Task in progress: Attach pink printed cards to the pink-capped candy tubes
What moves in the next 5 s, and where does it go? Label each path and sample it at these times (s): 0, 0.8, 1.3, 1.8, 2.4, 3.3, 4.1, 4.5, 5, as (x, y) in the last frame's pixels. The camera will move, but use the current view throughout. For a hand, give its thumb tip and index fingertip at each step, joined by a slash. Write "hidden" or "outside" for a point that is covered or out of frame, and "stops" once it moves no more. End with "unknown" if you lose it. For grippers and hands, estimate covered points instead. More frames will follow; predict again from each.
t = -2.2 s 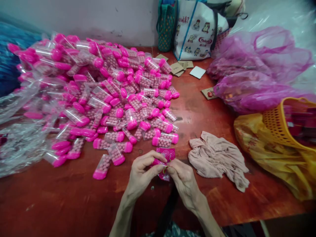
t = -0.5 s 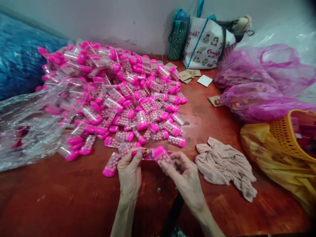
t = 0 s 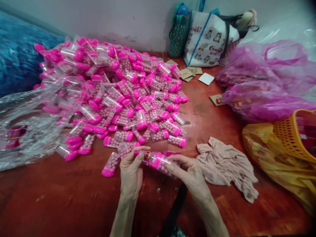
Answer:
pink printed card sleeve: (146, 157) (144, 160) (140, 153) (141, 151) (140, 149) (138, 151) (142, 146) (151, 147) (161, 141)
pink-capped candy tube: (164, 165) (164, 167) (159, 163) (160, 161) (155, 162) (154, 164) (155, 162) (154, 168) (158, 160)
left hand: (144, 152)/(144, 149) (144, 158)/(147, 152) (145, 154)/(139, 144) (150, 152)/(149, 144) (148, 152)/(155, 150) (142, 153)/(154, 152) (156, 155)/(162, 154) (160, 166)/(161, 167) (163, 160)/(163, 159)
right hand: (167, 165)/(164, 162) (166, 166)/(163, 163) (161, 165)/(160, 164) (159, 166)/(159, 159) (156, 170)/(155, 163) (155, 169)/(154, 164) (163, 166)/(159, 160) (161, 157)/(156, 155) (167, 154)/(160, 158)

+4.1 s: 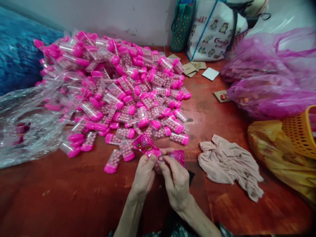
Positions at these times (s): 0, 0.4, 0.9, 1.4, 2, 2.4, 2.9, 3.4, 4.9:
pink printed card sleeve: (144, 144) (153, 145) (163, 138) (162, 138) (170, 139) (179, 143) (181, 142) (171, 138) (168, 137)
pink-capped candy tube: (157, 160) (156, 165) (160, 158) (158, 156) (162, 155) (167, 157) (169, 156) (166, 154) (164, 150)
left hand: (158, 152)/(164, 151) (162, 164)/(163, 164) (165, 158)/(165, 157) (163, 157)/(163, 154) (167, 160)/(168, 160) (171, 165)/(172, 161) (173, 163)/(175, 164) (168, 158)/(170, 159) (166, 155)/(165, 142)
right hand: (165, 164)/(161, 157) (163, 155)/(158, 153) (170, 151)/(162, 155) (170, 150)/(165, 148) (164, 150)/(165, 155) (167, 152)/(166, 158) (168, 151)/(168, 148) (164, 153)/(162, 148) unknown

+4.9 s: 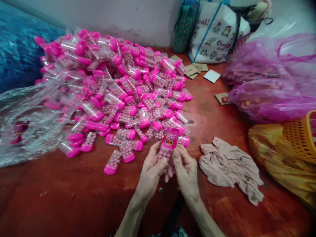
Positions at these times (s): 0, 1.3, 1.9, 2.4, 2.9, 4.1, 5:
pink printed card sleeve: (170, 139) (165, 153) (161, 152) (160, 153) (160, 154) (161, 169) (155, 159)
pink-capped candy tube: (165, 152) (168, 168) (163, 164) (164, 166) (166, 163) (163, 172) (157, 164)
left hand: (168, 157)/(167, 144) (166, 159)/(168, 161) (162, 154)/(165, 154) (168, 160)/(169, 162) (168, 162)/(170, 160) (174, 173)/(176, 176) (157, 159)/(167, 154)

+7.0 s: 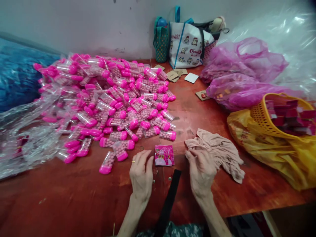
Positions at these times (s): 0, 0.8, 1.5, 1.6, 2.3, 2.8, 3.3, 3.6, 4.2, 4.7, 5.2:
pink printed card sleeve: (164, 155) (150, 156) (150, 156) (150, 156) (138, 156) (147, 159) (169, 150) (166, 150) (155, 159) (152, 165) (149, 163)
stack of pink printed cards: (164, 156) (151, 158) (151, 157) (151, 157) (152, 159) (149, 164) (149, 160) (149, 158) (139, 152) stops
left hand: (152, 159)/(154, 152) (144, 159)/(137, 150) (146, 157)/(142, 151) (145, 157)/(141, 151) (136, 159)/(135, 162) (144, 163)/(143, 165) (146, 156)/(139, 149) (149, 153)/(143, 145) (156, 155)/(157, 158) (154, 157)/(152, 158) (150, 154)/(149, 155)
right hand: (188, 153)/(188, 151) (156, 154)/(158, 158) (158, 153)/(157, 158) (159, 152)/(158, 158) (155, 155)/(159, 159) (149, 163)/(151, 162) (169, 149)/(167, 154) (167, 150)/(165, 156) (154, 162)/(158, 168) (152, 161)/(159, 174) (153, 160)/(155, 169)

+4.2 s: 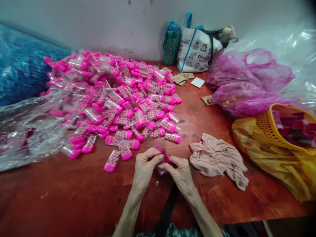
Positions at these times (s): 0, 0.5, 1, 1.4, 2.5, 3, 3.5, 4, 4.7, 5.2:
pink-capped candy tube: (173, 138) (173, 138) (173, 138) (173, 138) (173, 138) (173, 138) (179, 146) (178, 148) (159, 165) (158, 170)
pink printed card sleeve: (162, 160) (160, 166) (157, 163) (156, 163) (155, 165) (154, 162) (144, 158) (145, 156) stops
left hand: (164, 156)/(165, 159) (162, 158)/(160, 159) (157, 155)/(156, 156) (157, 157)/(150, 154) (154, 157)/(153, 164) (149, 154)/(149, 156) (140, 152)/(139, 151) (137, 150)/(136, 151) (138, 150)/(136, 149) (139, 150)/(138, 149)
right hand: (161, 163)/(164, 170) (160, 162)/(165, 175) (161, 161)/(161, 171) (163, 159)/(166, 173) (160, 162)/(160, 169) (168, 155)/(164, 161) (177, 145)/(177, 141) (176, 148)/(185, 136) (156, 167)/(157, 154) (157, 170)/(154, 155)

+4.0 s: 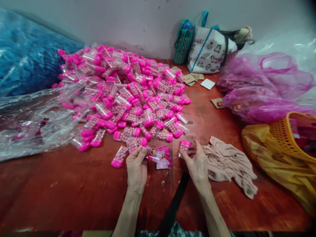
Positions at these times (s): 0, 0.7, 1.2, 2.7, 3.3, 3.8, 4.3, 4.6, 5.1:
pink-capped candy tube: (186, 149) (168, 165) (167, 170) (170, 167) (166, 164) (163, 161) stops
pink printed card sleeve: (154, 155) (154, 154) (153, 154) (154, 154) (151, 150) (151, 145) (152, 142) (152, 142) (156, 144)
left hand: (147, 148)/(145, 149) (148, 148)/(145, 147) (149, 148)/(147, 147) (155, 151)/(157, 149) (151, 147)/(149, 143) (158, 150)/(158, 150) (159, 151)/(162, 152) (158, 151)/(163, 152) (165, 154)/(170, 156)
right hand: (184, 149)/(193, 138) (166, 166)/(166, 154) (167, 170)/(163, 154) (173, 166)/(166, 157) (167, 165)/(167, 162) (165, 163)/(164, 163) (164, 163)/(163, 163) (162, 161)/(161, 161) (164, 164)/(164, 162)

